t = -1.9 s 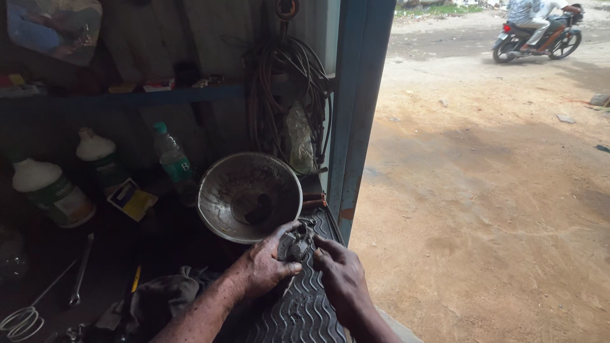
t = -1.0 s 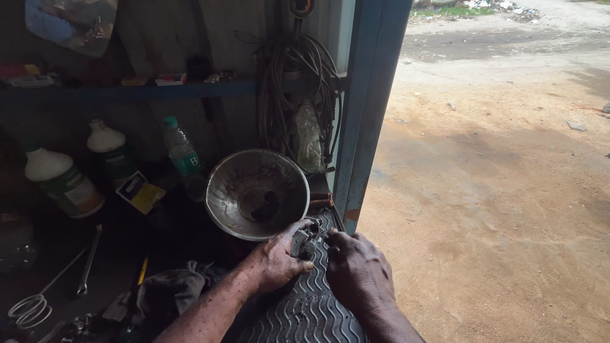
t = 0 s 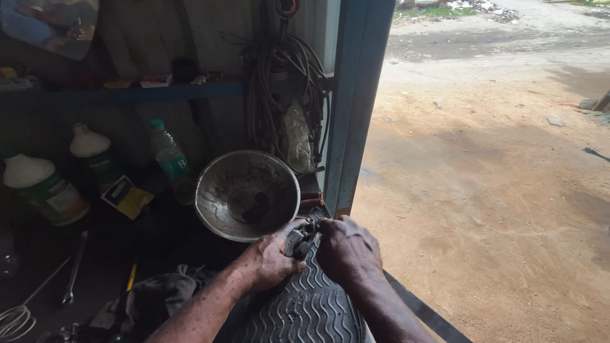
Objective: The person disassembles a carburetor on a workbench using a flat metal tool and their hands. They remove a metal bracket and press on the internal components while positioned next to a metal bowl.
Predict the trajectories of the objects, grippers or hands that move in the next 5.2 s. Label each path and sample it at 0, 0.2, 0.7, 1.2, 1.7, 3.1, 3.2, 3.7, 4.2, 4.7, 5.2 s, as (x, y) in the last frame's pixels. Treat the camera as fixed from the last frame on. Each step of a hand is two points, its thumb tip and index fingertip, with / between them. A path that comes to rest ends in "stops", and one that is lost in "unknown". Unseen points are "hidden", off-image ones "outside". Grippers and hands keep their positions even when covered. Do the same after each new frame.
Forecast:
greasy metal carburetor body: (300, 240) (301, 237) (294, 232) (294, 232) (293, 233) (294, 235) (294, 236) (287, 243) stops
flat hacksaw blade: (393, 284) (324, 239) (322, 223) (382, 292) (384, 289) (382, 221) (381, 202) (387, 248) (378, 281) (386, 279) (390, 264)
left hand: (303, 267)/(304, 219) (304, 266)/(305, 216) (302, 256)/(297, 211) (303, 256)/(298, 210) (299, 257)/(296, 210) (302, 259)/(299, 215) (298, 260)/(299, 217) (291, 262)/(286, 215) (293, 264)/(284, 218) (295, 260)/(290, 227) (296, 252)/(289, 223)
right hand: (327, 239)/(321, 230) (330, 249)/(327, 227) (324, 242)/(319, 231) (323, 242)/(313, 225) (326, 231)/(320, 222) (326, 230)/(306, 219) (322, 228)/(306, 223) (324, 244)/(317, 242) (317, 260)/(314, 256) (323, 236)/(319, 228) (321, 234)/(316, 233)

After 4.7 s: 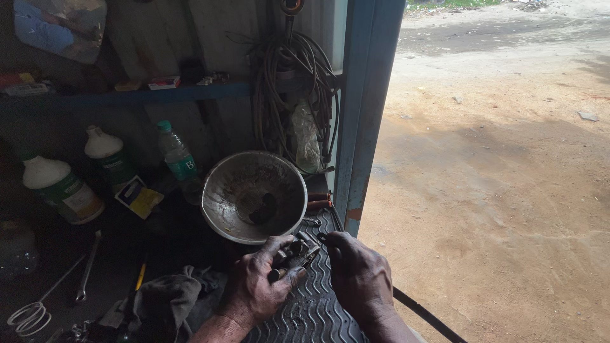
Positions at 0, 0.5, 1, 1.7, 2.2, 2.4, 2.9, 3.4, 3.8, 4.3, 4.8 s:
greasy metal carburetor body: (296, 256) (296, 253) (298, 254) (293, 253) (289, 264) (290, 262) (286, 269) (284, 269) (286, 264) (286, 266) (290, 268)
flat hacksaw blade: (397, 293) (402, 277) (401, 278) (399, 282) (324, 252) (324, 254) (387, 308) (395, 339) (319, 254) (320, 257) (341, 283)
left hand: (302, 269)/(297, 234) (303, 261)/(297, 231) (305, 261)/(299, 235) (302, 260)/(297, 232) (292, 281)/(284, 251) (290, 282)/(280, 259) (288, 289)/(278, 260) (285, 289)/(277, 265) (286, 285)/(277, 260) (289, 282)/(281, 258) (296, 286)/(283, 259)
right hand: (331, 245)/(328, 237) (330, 243)/(325, 241) (324, 236)/(321, 239) (324, 237)/(320, 238) (328, 254)/(331, 241) (326, 259)/(323, 252) (317, 258)/(311, 253) (320, 273)/(312, 262) (327, 269)/(321, 256) (332, 266)/(326, 254) (329, 262)/(326, 254)

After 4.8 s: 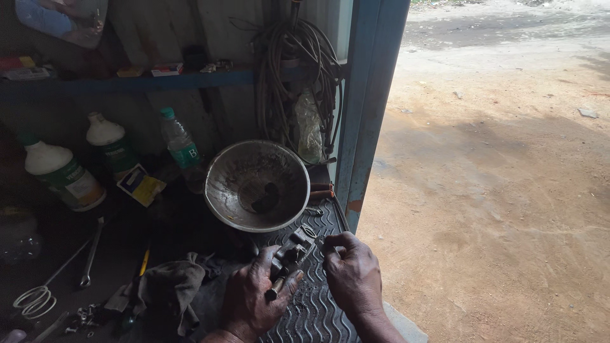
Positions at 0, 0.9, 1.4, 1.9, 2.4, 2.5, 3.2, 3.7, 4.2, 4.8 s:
greasy metal carburetor body: (292, 256) (296, 257) (292, 253) (299, 271) (295, 262) (292, 251) (300, 241) (293, 258) (301, 261) (296, 263)
flat hacksaw blade: (341, 271) (388, 328) (359, 293) (334, 263) (401, 336) (392, 334) (401, 291) (401, 279) (395, 230) (395, 250)
left hand: (297, 274)/(284, 248) (302, 274)/(288, 253) (298, 274)/(279, 246) (292, 292)/(298, 262) (297, 267)/(297, 242) (284, 236)/(283, 229) (289, 199)/(291, 209) (308, 209)/(312, 208) (315, 217)/(321, 213) (312, 217)/(318, 214)
right hand: (329, 250)/(326, 242) (326, 258)/(316, 250) (325, 254)/(319, 250) (342, 270)/(337, 262) (330, 277)/(319, 258) (324, 281)/(313, 260) (340, 249)/(334, 244) (336, 249)/(333, 244) (340, 227)/(329, 220) (332, 235)/(329, 244)

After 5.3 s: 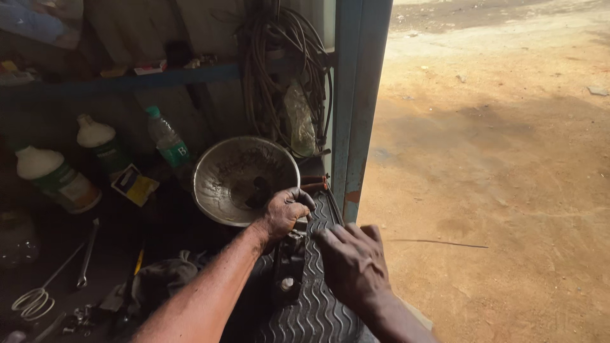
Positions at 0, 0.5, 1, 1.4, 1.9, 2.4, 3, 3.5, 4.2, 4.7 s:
greasy metal carburetor body: (291, 258) (291, 266) (288, 269) (288, 263) (301, 250) (309, 248) (302, 264) (301, 262) (305, 263) (308, 259)
flat hacksaw blade: (395, 240) (381, 228) (371, 233) (369, 229) (379, 225) (391, 239) (411, 272) (412, 256) (397, 236) (391, 234)
left hand: (305, 212)/(310, 208) (306, 216)/(313, 213) (302, 217)/(306, 214) (296, 210)/(301, 207) (308, 199)/(313, 198) (314, 199)/(319, 199) (294, 202)/(297, 198) (288, 202)/(293, 200) (296, 202)/(297, 200) (301, 201)/(304, 198)
right hand: (330, 255)/(318, 247) (321, 250)/(309, 247) (323, 267)/(304, 252) (308, 258)/(294, 249) (310, 235)/(310, 237) (323, 242)/(323, 241) (336, 252)/(333, 249) (334, 244)/(333, 245) (332, 243)/(324, 248) (329, 272)/(310, 262)

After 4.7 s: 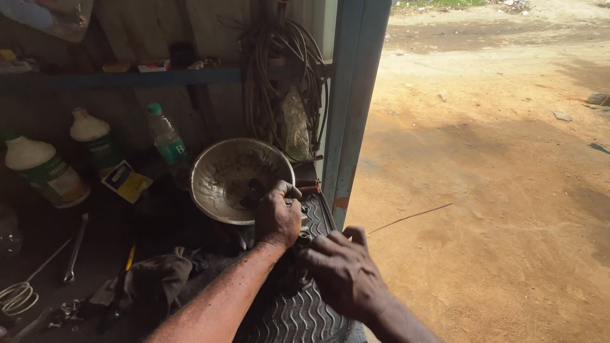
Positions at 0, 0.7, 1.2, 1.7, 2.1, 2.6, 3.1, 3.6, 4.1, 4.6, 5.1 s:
greasy metal carburetor body: (298, 257) (297, 260) (302, 258) (299, 264) (297, 258) (279, 266) (270, 262) (274, 269) (263, 278) (259, 276) (266, 271)
flat hacksaw blade: (377, 230) (379, 232) (395, 226) (391, 217) (415, 320) (394, 314) (374, 308) (386, 305) outside outside (301, 272)
left hand: (293, 202)/(296, 199) (291, 203)/(295, 201) (290, 203)/(291, 200) (290, 205)/(293, 202) (277, 195)/(280, 193) (240, 222)/(243, 220) (234, 225)/(237, 226) (237, 228)/(234, 228) (254, 263)/(245, 262) (250, 254)/(244, 257) (256, 257)/(252, 253)
right hand: (320, 265)/(303, 256) (318, 262)/(303, 258) (328, 257)/(313, 248) (321, 266)/(308, 257) (340, 263)/(336, 254) (315, 275)/(314, 262) (298, 278)/(288, 262) (303, 269)/(292, 247) (306, 287)/(304, 268) (306, 289)/(307, 273) (301, 287)/(306, 270)

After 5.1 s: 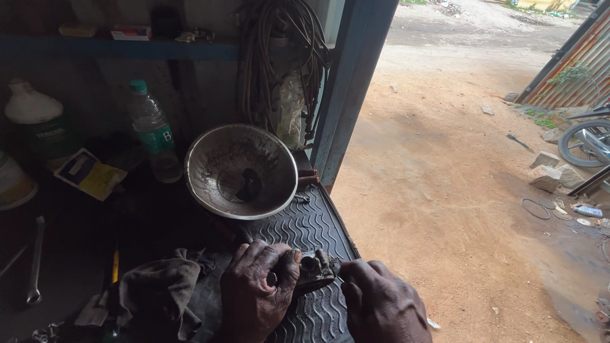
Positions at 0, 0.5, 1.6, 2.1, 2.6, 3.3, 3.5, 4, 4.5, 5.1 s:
greasy metal carburetor body: (309, 270) (311, 274) (306, 275) (324, 280) (332, 284) (332, 288) (329, 286) (330, 287) (330, 293) (329, 284)
flat hacksaw blade: (337, 267) (327, 263) (398, 322) (454, 325) (457, 323) (435, 329) (420, 317) (388, 318) (399, 312) hidden
left hand: (296, 255)/(288, 251) (301, 259)/(293, 253) (292, 251)/(284, 248) (305, 256)/(296, 258) (315, 264)/(304, 265) (316, 265)/(304, 267) (311, 264)/(301, 266) (311, 264)/(301, 265) (312, 266)/(305, 268) (312, 257)/(303, 260)
right hand: (341, 282)/(342, 264) (344, 282)/(332, 269) (403, 334)/(404, 326) (402, 325)/(393, 314) outside outside/(413, 334) (421, 331)/(407, 326) (392, 315)/(396, 322) (394, 300)/(398, 303) (361, 305)/(363, 306)

